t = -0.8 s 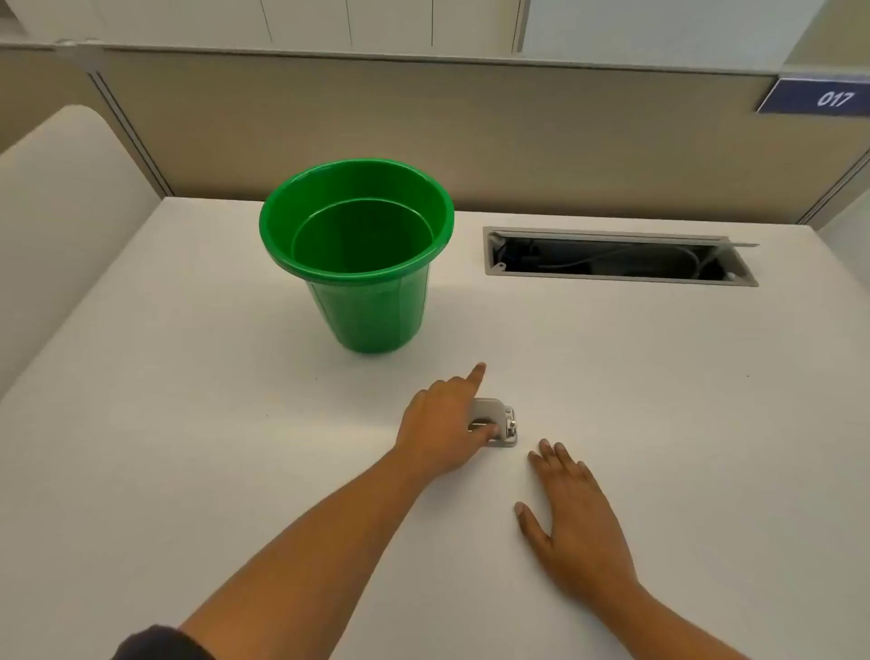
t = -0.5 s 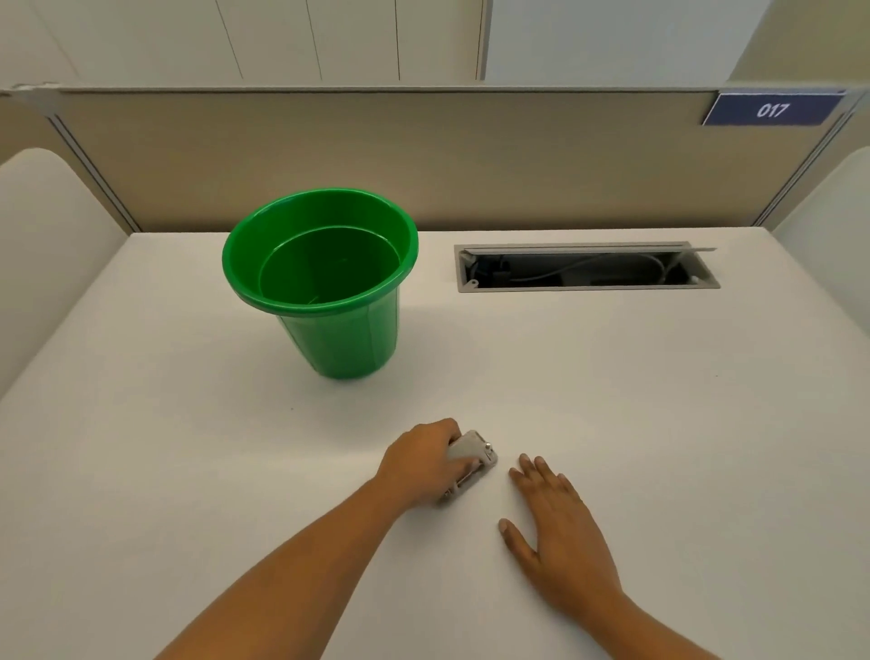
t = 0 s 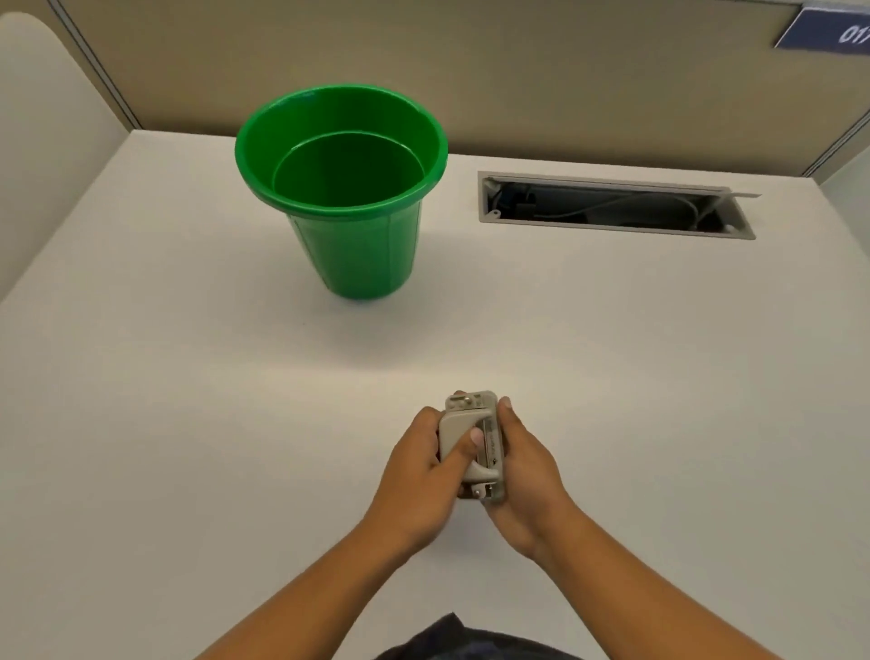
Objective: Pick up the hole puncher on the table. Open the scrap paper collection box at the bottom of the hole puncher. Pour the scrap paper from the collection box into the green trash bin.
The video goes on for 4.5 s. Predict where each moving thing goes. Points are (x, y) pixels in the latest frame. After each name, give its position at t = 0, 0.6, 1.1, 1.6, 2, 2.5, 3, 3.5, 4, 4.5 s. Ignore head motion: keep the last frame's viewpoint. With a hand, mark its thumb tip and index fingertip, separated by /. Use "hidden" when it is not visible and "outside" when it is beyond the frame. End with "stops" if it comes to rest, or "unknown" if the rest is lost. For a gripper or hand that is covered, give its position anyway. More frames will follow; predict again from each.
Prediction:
grey metal hole puncher: (472, 445) (451, 468) (456, 468) (423, 397) (422, 397) (434, 393) (393, 392) (360, 389) (338, 356) (325, 288)
translucent plastic collection tray: hidden hidden hidden hidden hidden (472, 395) (457, 398) (464, 394) (470, 257) (371, 118)
white paper scraps: hidden hidden hidden hidden hidden hidden (442, 423) (449, 416) (436, 262) (343, 149)
left hand: (476, 425)/(466, 435) (452, 430)/(439, 449) (458, 425)/(438, 446) (414, 343)/(410, 376) (410, 340)/(404, 377) (423, 345)/(426, 370) (352, 333)/(414, 340) (332, 351)/(378, 363) (314, 329)/(336, 326) (289, 260)/(329, 257)
right hand: (504, 398)/(454, 404) (479, 411)/(425, 420) (478, 404)/(424, 410) (454, 430)/(398, 390) (453, 449)/(387, 401) (472, 351)/(417, 353) (471, 354)/(413, 355) (479, 350)/(418, 346) (498, 218)/(437, 226) (352, 113)/(364, 94)

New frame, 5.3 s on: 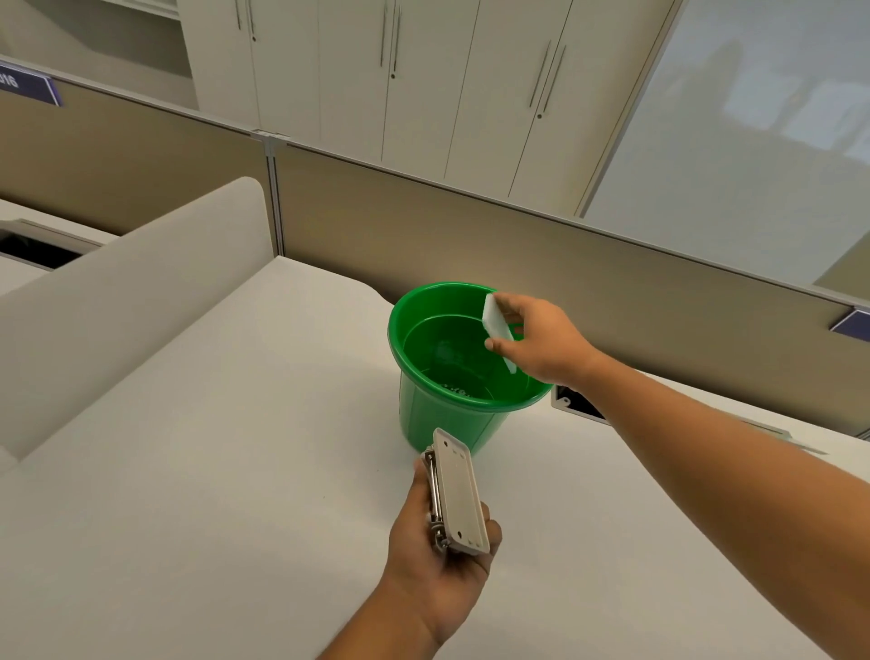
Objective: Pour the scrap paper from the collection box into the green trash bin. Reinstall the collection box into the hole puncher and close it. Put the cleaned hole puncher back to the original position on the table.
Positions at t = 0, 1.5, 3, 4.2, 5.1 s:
grey metal hole puncher: (458, 493) outside outside outside (534, 624)
left hand: (430, 454)/(472, 466) (570, 606)/(577, 653) (541, 646)/outside outside/(557, 626) (541, 639)/(498, 606)
right hand: (484, 346)/(489, 301) (605, 659)/(560, 634) outside outside (558, 611)/(546, 627)

